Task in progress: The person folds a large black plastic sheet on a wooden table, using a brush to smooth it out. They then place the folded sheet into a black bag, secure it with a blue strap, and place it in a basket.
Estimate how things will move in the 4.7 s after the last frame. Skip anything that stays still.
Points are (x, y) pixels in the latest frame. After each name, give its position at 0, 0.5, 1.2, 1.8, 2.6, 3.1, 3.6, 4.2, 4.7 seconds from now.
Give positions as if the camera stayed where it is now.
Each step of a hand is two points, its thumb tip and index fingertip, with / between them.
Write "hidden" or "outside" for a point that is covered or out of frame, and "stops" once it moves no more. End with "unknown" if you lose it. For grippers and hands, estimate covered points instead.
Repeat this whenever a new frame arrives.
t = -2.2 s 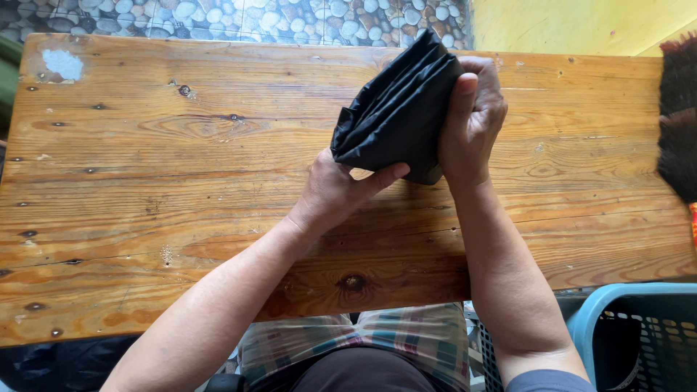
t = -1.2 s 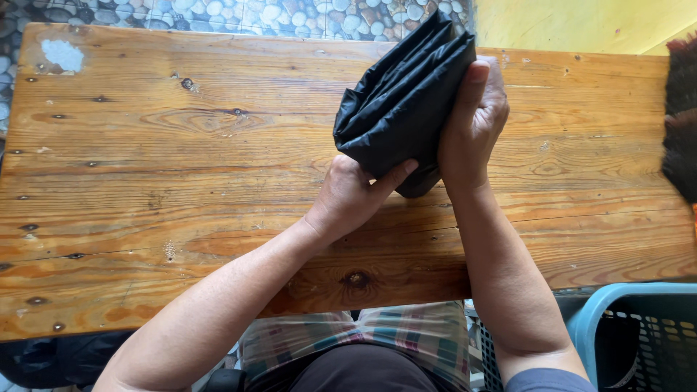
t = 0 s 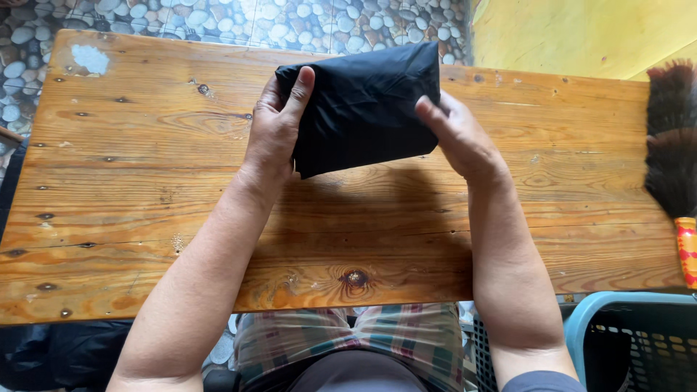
folded black plastic sheet: (362, 109) (354, 116) (341, 95) (328, 83) (330, 89) (342, 108) (361, 134) (382, 173) (378, 173)
left hand: (307, 72)/(312, 74) (305, 74)/(307, 98) (266, 63)/(289, 74) (236, 58)/(282, 50) (253, 64)/(268, 73) (285, 73)/(285, 77) (333, 92)/(327, 95) (369, 111)/(356, 133) (369, 114)/(355, 135)
right hand: (420, 102)/(408, 86) (388, 129)/(396, 84) (436, 96)/(435, 96) (409, 104)/(417, 107) (379, 131)/(384, 118) (390, 135)/(383, 137) (386, 119)/(411, 67) (374, 123)/(376, 92) (371, 125)/(374, 121)

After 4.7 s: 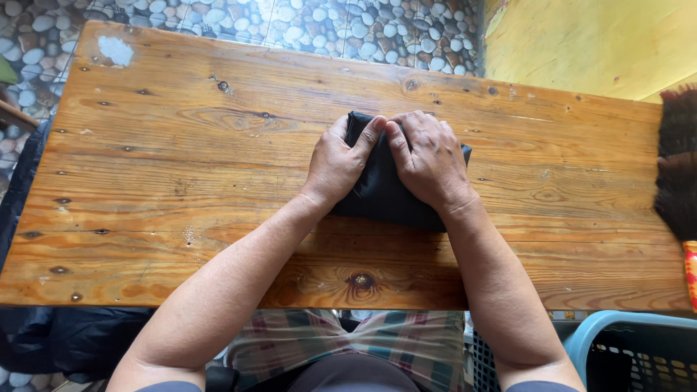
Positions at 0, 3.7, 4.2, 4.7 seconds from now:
folded black plastic sheet: (390, 176) hidden (444, 144) (455, 121)
black VISION pouch with blue zipper: hidden outside outside (313, 162)
left hand: (385, 117)/(369, 138) outside outside (263, 141)/(250, 131)

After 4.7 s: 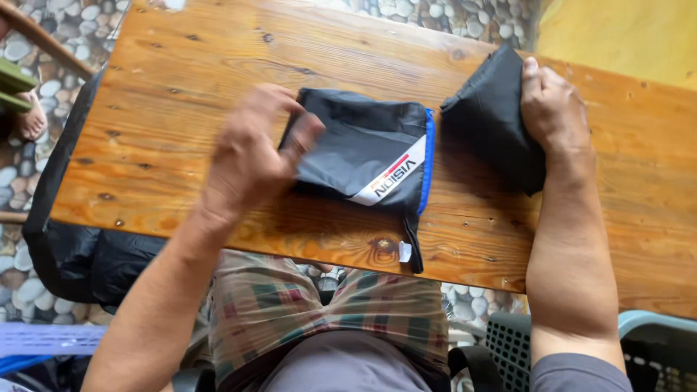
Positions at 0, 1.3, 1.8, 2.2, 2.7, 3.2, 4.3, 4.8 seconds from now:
folded black plastic sheet: (495, 118) (361, 164) (447, 134) (490, 136) (489, 144) (483, 142) (467, 135) (453, 141)
black VISION pouch with blue zipper: (359, 150) (358, 213) (342, 153) (342, 154) (320, 143) (308, 111) (301, 66) (310, 61)
left hand: (318, 125)/(299, 114) (334, 88)/(336, 93) (310, 78)/(314, 70) (400, 124)/(391, 90) (402, 114)/(395, 100) (402, 80)/(401, 64) (403, 74)/(403, 58) (409, 60)/(406, 50)
right hand: (529, 59)/(525, 91) (368, 111)/(383, 131) (475, 77)/(464, 88) (523, 77)/(510, 101) (504, 103)/(511, 110) (510, 115)/(508, 97) (487, 120)/(507, 74) (475, 133)/(497, 96)

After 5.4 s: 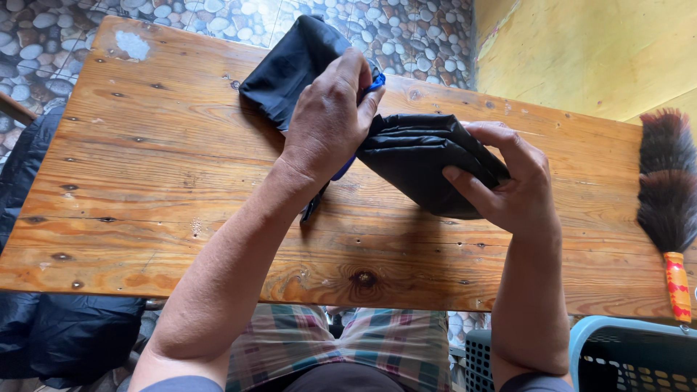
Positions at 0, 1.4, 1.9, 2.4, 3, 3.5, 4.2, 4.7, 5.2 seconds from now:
folded black plastic sheet: (430, 163) (438, 169) (448, 175) (416, 181) hidden hidden hidden hidden hidden
black VISION pouch with blue zipper: (296, 78) (357, 40) (428, 50) (451, 54) (451, 127) (439, 144) (433, 148) (425, 156) (416, 169)
left hand: (381, 93)/(363, 87) (433, 108)/(429, 98) (452, 126)/(437, 92) (421, 130)/(389, 84) (405, 208)/(406, 146) (396, 202)/(405, 151) (410, 189)/(408, 144) (404, 190)/(389, 151) (413, 195)/(398, 151)
right hand: (450, 169)/(467, 132) (428, 146)/(436, 112) (458, 135)/(495, 101) (471, 158)/(487, 101) (446, 214)/(441, 171) (438, 210)/(437, 180) (445, 185)/(447, 147) (444, 188)/(442, 161) (402, 148)/(415, 93)

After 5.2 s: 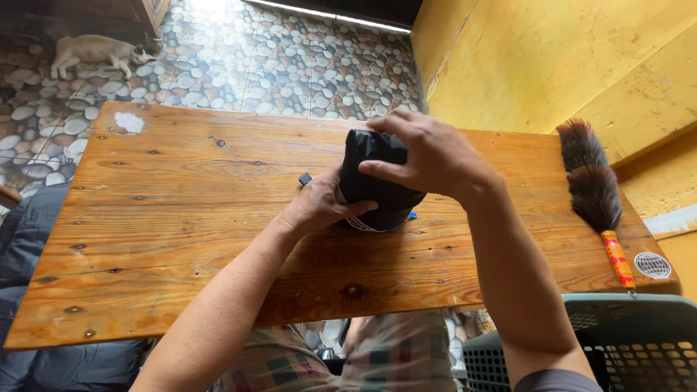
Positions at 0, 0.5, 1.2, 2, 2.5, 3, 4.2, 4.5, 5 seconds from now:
black VISION pouch with blue zipper: (379, 185) (378, 188) (385, 182) (383, 183) (350, 153) (340, 128) (407, 216) stops
left hand: (381, 207)/(365, 176) (379, 212)/(362, 182) (374, 212)/(355, 187) (374, 205)/(353, 169) (343, 157)/(325, 144) (318, 129)/(308, 125) (407, 202)/(401, 173) (401, 203)/(393, 163) (405, 207)/(394, 181)
right hand: (365, 169)/(368, 128) (374, 185)/(381, 133) (396, 207)/(402, 175) (392, 204)/(398, 175) (378, 203)/(388, 151) (374, 171)/(391, 146) (412, 207)/(419, 174) (417, 202)/(411, 186) (417, 206)/(410, 197)

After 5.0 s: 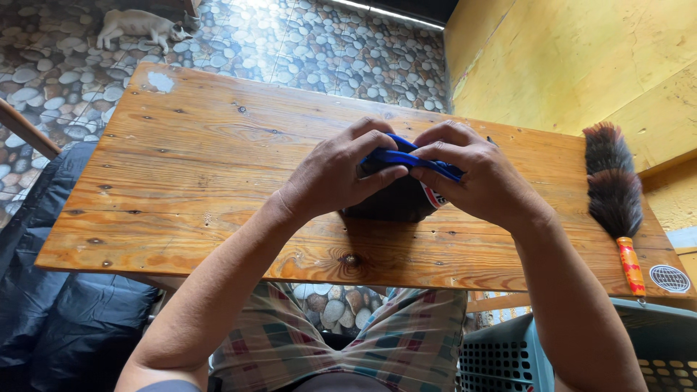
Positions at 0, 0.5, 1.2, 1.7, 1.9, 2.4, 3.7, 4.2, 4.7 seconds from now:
black VISION pouch with blue zipper: (401, 185) (404, 181) (410, 183) (403, 181) (397, 181) (394, 179) (412, 168) (395, 172) (394, 168)
left hand: (402, 172)/(395, 148) (395, 161)/(388, 151) (392, 171)/(390, 171) (388, 175)/(387, 171) (387, 174)/(391, 132) (390, 170)/(376, 122) (377, 170)/(381, 159) (383, 170)/(381, 147) (383, 156)/(375, 135)
right hand: (414, 173)/(409, 165) (431, 185)/(437, 152) (441, 176)/(444, 172) (412, 175)/(410, 162) (410, 173)/(408, 164) (406, 162)/(401, 155) (356, 160)/(357, 143) (383, 131)/(371, 99) (432, 118)/(432, 95)

